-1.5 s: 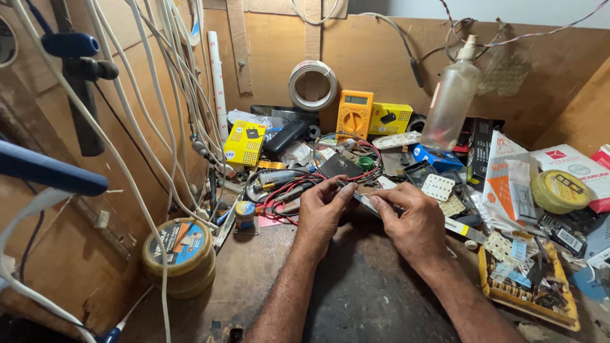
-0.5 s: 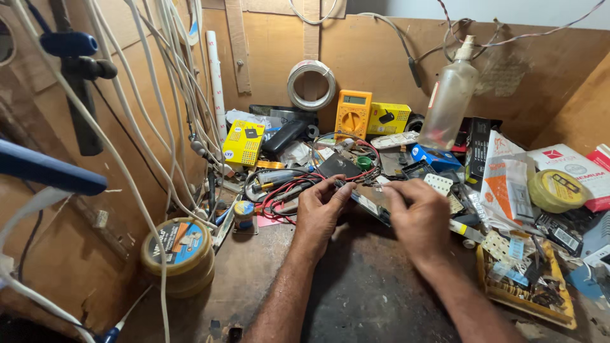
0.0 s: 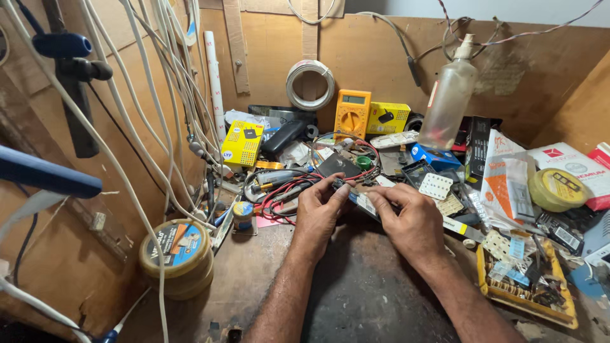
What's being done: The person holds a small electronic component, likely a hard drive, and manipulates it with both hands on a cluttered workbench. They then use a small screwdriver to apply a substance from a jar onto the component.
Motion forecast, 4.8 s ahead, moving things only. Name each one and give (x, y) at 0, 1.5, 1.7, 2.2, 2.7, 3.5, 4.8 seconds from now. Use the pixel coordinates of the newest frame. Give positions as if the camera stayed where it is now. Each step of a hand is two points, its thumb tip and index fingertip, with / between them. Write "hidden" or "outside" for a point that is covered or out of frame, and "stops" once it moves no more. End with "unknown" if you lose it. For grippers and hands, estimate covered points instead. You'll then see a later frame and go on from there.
opened phone body with circuit board: (363, 202) (360, 198) (362, 201) (362, 201) (361, 199) (356, 208) (349, 212)
left hand: (346, 186)/(346, 174) (348, 185)/(347, 175) (350, 185)/(348, 175) (351, 185)/(350, 175) (349, 186)/(349, 176) (334, 179)/(341, 174) (340, 182)/(342, 178)
right hand: (372, 195)/(372, 190) (365, 204)/(359, 187) (370, 200)/(371, 194) (368, 200)/(364, 190) (365, 199)/(363, 188) (369, 198)/(365, 206) (368, 204)/(371, 200)

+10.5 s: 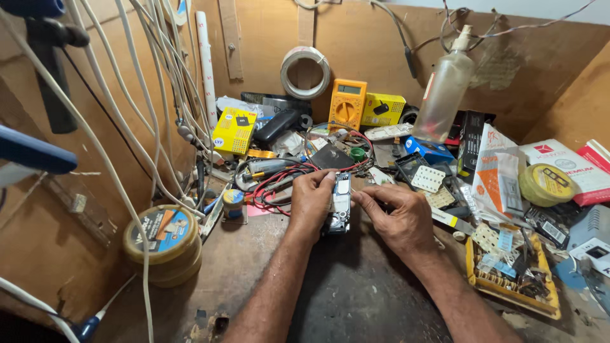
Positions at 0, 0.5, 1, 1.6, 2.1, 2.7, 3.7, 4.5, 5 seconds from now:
thin metal screwdriver tool: (356, 192) (357, 190) (363, 188) (363, 184) (361, 196) (358, 195) (357, 197) (363, 195) (367, 202)
left hand: (334, 172)/(343, 172) (333, 171)/(345, 171) (336, 172)/(341, 168) (336, 171)/(337, 167) (334, 178)/(332, 175) (332, 176)/(332, 175) (332, 177)/(329, 173) (330, 178)/(325, 173) (322, 176)/(317, 172)
right hand: (355, 196)/(359, 194) (355, 195)/(358, 189) (361, 190)/(368, 191) (361, 191)/(363, 197) (363, 202)/(363, 198) (357, 200)/(360, 195) (356, 203)/(360, 203) (360, 197)/(366, 201) (347, 220)/(358, 198)

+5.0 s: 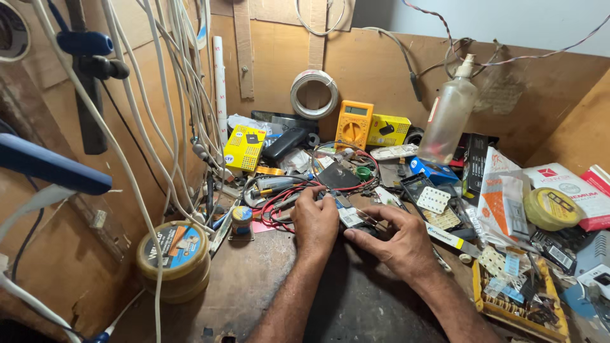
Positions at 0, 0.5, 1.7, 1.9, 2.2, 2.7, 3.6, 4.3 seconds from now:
thin metal screwdriver tool: (372, 220) (372, 220) (366, 208) (366, 208) (361, 207) (363, 203) (380, 194) (375, 205)
left hand: (327, 194)/(322, 189) (328, 183)/(342, 191) stops
right hand: (352, 238)/(363, 216) (363, 231)/(366, 219) (359, 210)/(357, 202) (358, 210)/(357, 204) (358, 211)/(358, 202) (365, 209)/(365, 203) (387, 197)/(381, 194) (373, 209)/(375, 207)

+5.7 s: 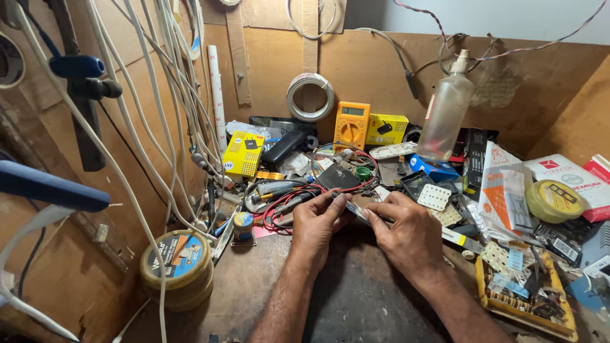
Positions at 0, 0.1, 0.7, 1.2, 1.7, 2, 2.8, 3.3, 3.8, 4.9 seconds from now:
thin metal screwdriver tool: (368, 209) (368, 208) (366, 206) (368, 209) (366, 206) (369, 209) (367, 206) (386, 201) (381, 199) (378, 206)
right hand: (366, 214)/(369, 209) (366, 213)/(369, 209) (369, 211)/(371, 207) (366, 214)/(368, 207) (368, 212)/(370, 205) (369, 214)/(371, 208) (371, 212)/(369, 204) (374, 207)/(382, 196) (379, 203)/(377, 197) (377, 210)/(381, 208)

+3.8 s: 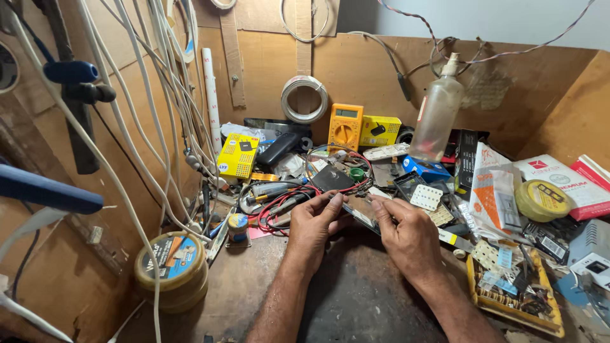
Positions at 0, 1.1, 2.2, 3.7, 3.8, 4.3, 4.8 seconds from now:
opened phone body with circuit board: (360, 217) (355, 221) (352, 227) stops
thin metal screwdriver tool: (375, 200) (372, 206) (367, 211) (364, 209) stops
left hand: (338, 195)/(342, 192) (334, 202)/(338, 189) (329, 204)/(338, 193) stops
right hand: (373, 204)/(371, 198) (371, 210)/(375, 209) (364, 214)/(368, 211) (366, 214)/(368, 211) (365, 215)/(368, 212) (368, 211)/(369, 208) (366, 211)/(368, 204)

